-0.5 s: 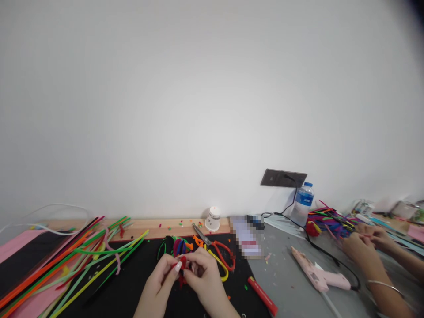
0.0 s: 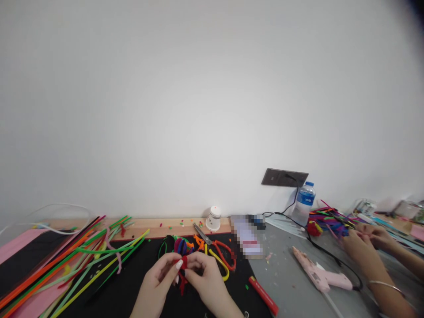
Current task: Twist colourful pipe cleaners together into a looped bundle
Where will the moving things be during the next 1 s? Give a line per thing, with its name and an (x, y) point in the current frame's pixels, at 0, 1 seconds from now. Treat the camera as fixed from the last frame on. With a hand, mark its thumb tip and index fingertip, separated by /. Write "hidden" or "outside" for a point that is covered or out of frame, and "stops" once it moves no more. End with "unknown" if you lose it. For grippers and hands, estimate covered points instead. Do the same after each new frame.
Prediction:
left hand: (183, 262)/(183, 261) (179, 265)/(176, 270)

